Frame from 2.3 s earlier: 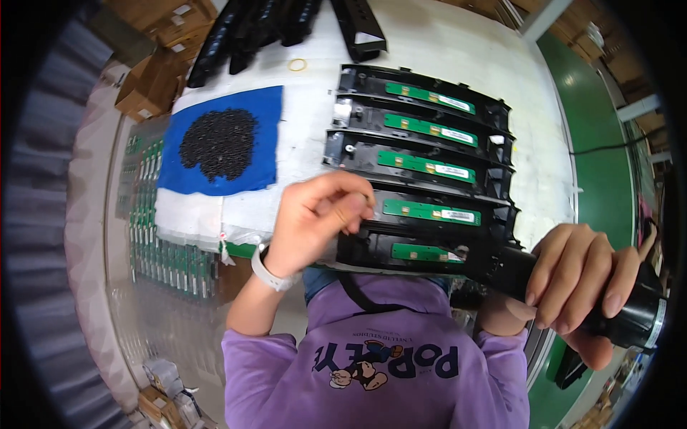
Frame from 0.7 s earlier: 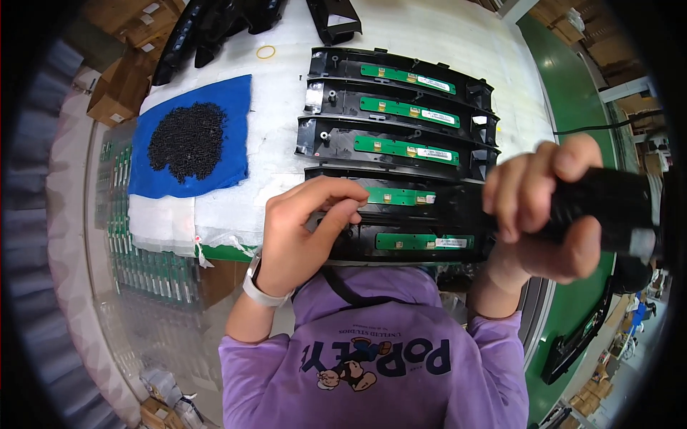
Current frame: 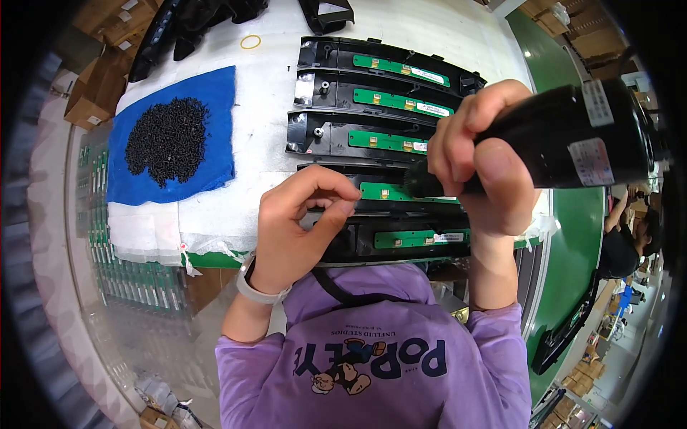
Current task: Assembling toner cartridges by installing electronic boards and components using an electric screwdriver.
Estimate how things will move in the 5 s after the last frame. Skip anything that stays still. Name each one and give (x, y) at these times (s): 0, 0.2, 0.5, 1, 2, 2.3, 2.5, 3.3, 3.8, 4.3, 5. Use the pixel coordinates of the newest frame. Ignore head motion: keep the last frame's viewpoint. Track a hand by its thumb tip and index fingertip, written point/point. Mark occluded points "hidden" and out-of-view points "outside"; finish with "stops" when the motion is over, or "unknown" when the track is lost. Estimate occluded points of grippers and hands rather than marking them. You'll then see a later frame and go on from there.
black electric screwdriver: (531, 145) (529, 140) (534, 142) (531, 206) (534, 296) (522, 299) (518, 295) (520, 283) (549, 250) (535, 261) (528, 213)
left hand: (346, 202)/(350, 192) (348, 200)/(356, 190) (348, 193)/(357, 182) (372, 221)/(381, 202) (263, 132)/(228, 104) (160, 139)/(147, 136) (159, 135)/(151, 138) (196, 128)/(214, 128) (339, 168)/(350, 164) (351, 211)/(361, 204) (317, 184)/(319, 169)
right hand: (472, 140)/(471, 111) (466, 135)/(466, 111) (483, 143)/(468, 75) (642, 238)/(627, 163) (548, 379)/(566, 314) (523, 374)/(533, 314) (523, 369)/(533, 303) (506, 357)/(501, 287) (596, 341)/(606, 236) (601, 351)/(619, 273) (603, 243)/(558, 132)

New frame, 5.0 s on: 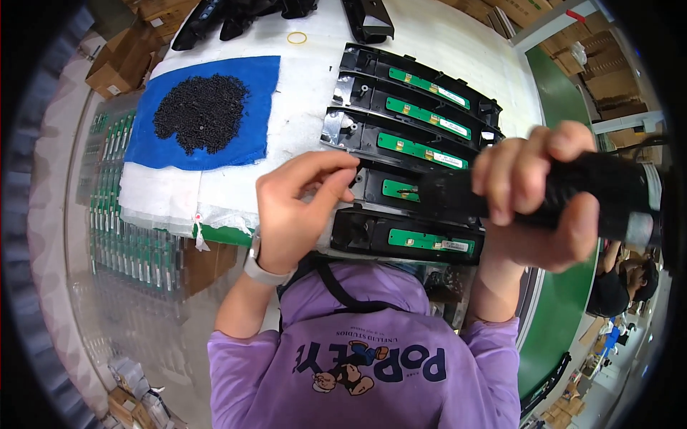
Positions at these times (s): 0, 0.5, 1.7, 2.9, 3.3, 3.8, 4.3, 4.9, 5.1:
black electric screwdriver: (537, 196) (503, 168) (516, 236) (501, 213) (514, 221) (511, 236) (497, 294) (471, 292) (454, 288)
left hand: (346, 174)/(349, 162) (343, 175)/(350, 160) (355, 219)/(357, 202) (368, 226)/(365, 202) (369, 231)/(371, 214) (363, 235)/(371, 216) (351, 215)/(350, 206) (356, 217)/(356, 211) (359, 215)/(357, 202)
right hand: (596, 219)/(559, 136) (493, 168)/(468, 115) (613, 317)/(615, 226) (608, 213)/(578, 173) (608, 231)/(587, 186) (604, 262)/(588, 209) (516, 377)/(535, 307) (477, 378)/(497, 300) (444, 359)/(460, 303)

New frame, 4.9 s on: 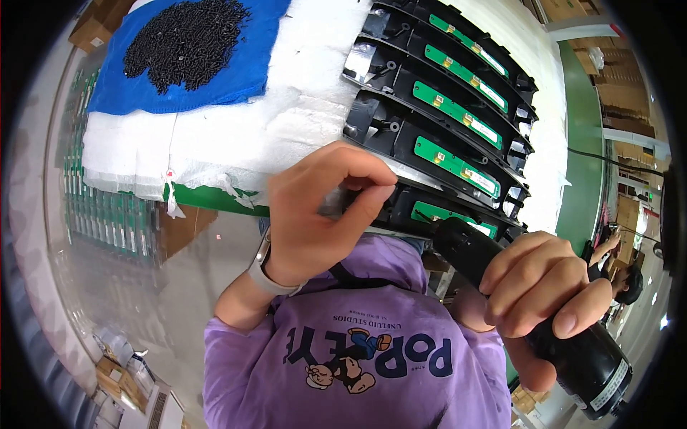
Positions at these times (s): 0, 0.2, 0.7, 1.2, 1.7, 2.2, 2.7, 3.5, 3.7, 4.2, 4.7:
black electric screwdriver: (531, 306) (527, 307) (545, 293) (565, 272) (598, 257) (608, 232) (608, 229) (581, 290) (575, 296) (571, 312) (566, 310)
left hand: (381, 183)/(384, 176) (384, 180)/(386, 164) (389, 179)/(399, 170) (397, 229)/(411, 223) (293, 48)/outside (176, 19)/(162, 26) (429, 154)/(428, 147) (472, 259)/(478, 253) (466, 274)/(476, 266) (468, 295)/(488, 256) (450, 237)/(454, 234)
right hand: (521, 400)/(564, 323) (504, 390)/(532, 327) (531, 390)/(562, 324) (609, 349)/(625, 295) (625, 310)/(633, 252) (624, 259)/(617, 201) (593, 232)/(596, 195) (614, 332)/(625, 302) (606, 336)/(617, 307) (593, 349)/(601, 322) (560, 359)/(585, 316)

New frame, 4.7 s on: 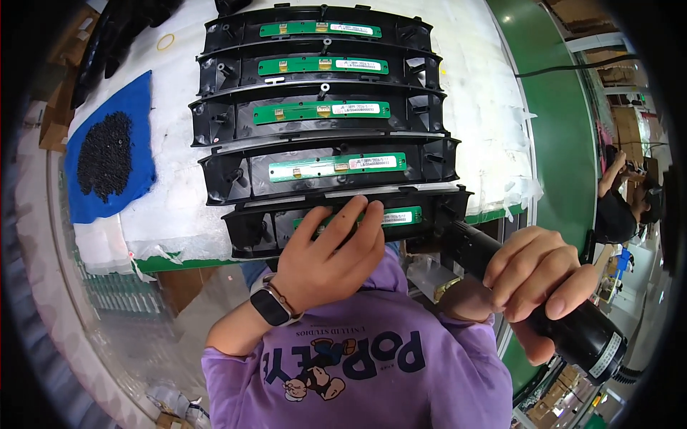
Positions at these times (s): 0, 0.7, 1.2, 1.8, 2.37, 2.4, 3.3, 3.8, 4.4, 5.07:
black electric screwdriver: (531, 295) (514, 266) (573, 178) (496, 87) stops
batch of black housings with green circuit boards: (321, 112) (321, 112) (321, 112) (323, 109) (365, 182) (372, 180) (590, 231) (604, 277) stops
black housing with buttons 1: hidden hidden hidden hidden hidden hidden hidden hidden (139, 1) (132, 13)
left hand: (366, 237)/(370, 232) (385, 238)/(384, 233) (363, 274)/(377, 264) (375, 268)/(397, 230) (364, 236)/(374, 218) (362, 234)/(369, 218) (570, 208)/(567, 197) outside outside/(138, 9) (146, 20)/(115, 18)
right hand: (528, 367)/(554, 308) (518, 359)/(532, 282) (568, 159)/(579, 114) (325, 29)/(344, 14) (427, 225)/(378, 99) (421, 223)/(382, 99) (577, 239)/(587, 238) (545, 164)/(556, 150) (235, 12)/outside outside

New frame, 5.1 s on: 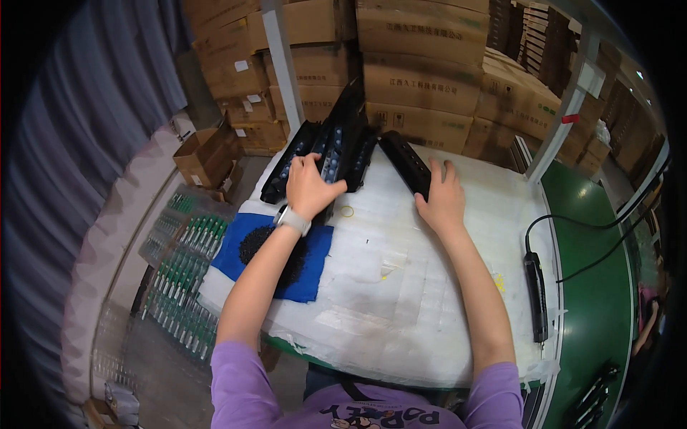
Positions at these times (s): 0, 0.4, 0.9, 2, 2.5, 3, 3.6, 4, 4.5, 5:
black housing with buttons 1: (327, 166) (415, 276) (424, 331) (419, 331) stops
black housing with buttons 2: (339, 145) (415, 290) (443, 294) (424, 297) (426, 305) stops
black housing with round holes 1: (408, 163) (415, 172) (415, 172) (416, 154) (431, 266) (428, 275) (420, 268) (428, 266) stops
small dark button strip 1: hidden hidden hidden hidden hidden hidden (394, 215) (416, 243) (427, 259) (427, 268)
left hand: (339, 184)/(316, 160) (376, 320)/(396, 275) (401, 292)/(403, 277) (383, 309)/(386, 296) (391, 276)/(392, 249) (389, 286)/(387, 274) (386, 269)/(372, 232) (410, 253)/(409, 222) (428, 256)/(425, 242) (410, 264)/(410, 257)
right hand: (423, 195)/(433, 164) (441, 309)/(436, 297) (452, 359)/(450, 347) (442, 190)/(454, 166) (461, 282)/(467, 273) (417, 171)/(414, 164) (415, 221)/(417, 211) (428, 253)/(427, 234) (434, 272)/(425, 258) (442, 276)/(444, 267)

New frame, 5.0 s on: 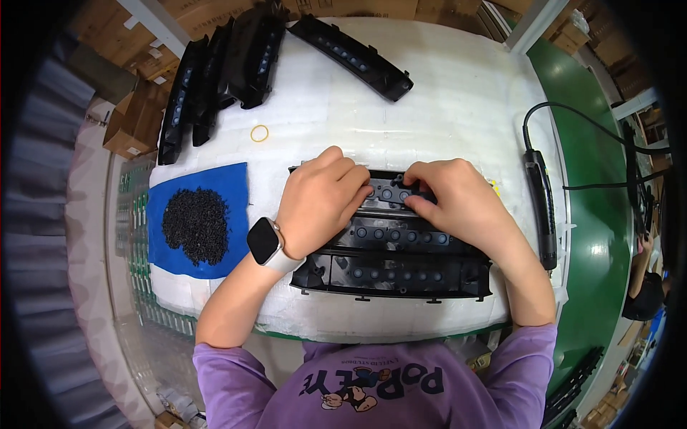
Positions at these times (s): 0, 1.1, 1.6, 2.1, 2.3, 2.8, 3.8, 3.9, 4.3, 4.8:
black housing with round holes 1: (393, 194) (403, 218) (400, 227) stops
black housing with buttons 3: (351, 57) (346, 47) (400, 138) (393, 175) (395, 177) (404, 191) stops
black housing with round holes 2: (243, 56) (243, 56) (244, 49) (266, 42) (302, 33) (381, 115) (389, 147) stops
small dark button strip 1: (390, 194) (403, 229) stops
small dark button strip 2: hidden hidden hidden hidden (249, 57) (249, 57) hidden hidden hidden (313, 34)
left hand: (365, 190)/(361, 182) (371, 201)/(367, 189) (267, 87)/(241, 78) (257, 84)/(241, 80) (266, 111)/(253, 105) (322, 136)/(320, 126) (260, 48)/(260, 51) (259, 45)/(259, 48) (256, 41)/(255, 44) (298, 31)/(304, 33)
right hand: (414, 201)/(416, 186) (368, 75)/(368, 42) (467, 173)/(455, 123) (441, 185)/(441, 155) (442, 185)/(441, 157) (455, 179)/(444, 160) (450, 167)/(447, 163) (453, 167)/(449, 164) (453, 166)/(451, 166) (459, 165)/(455, 164)

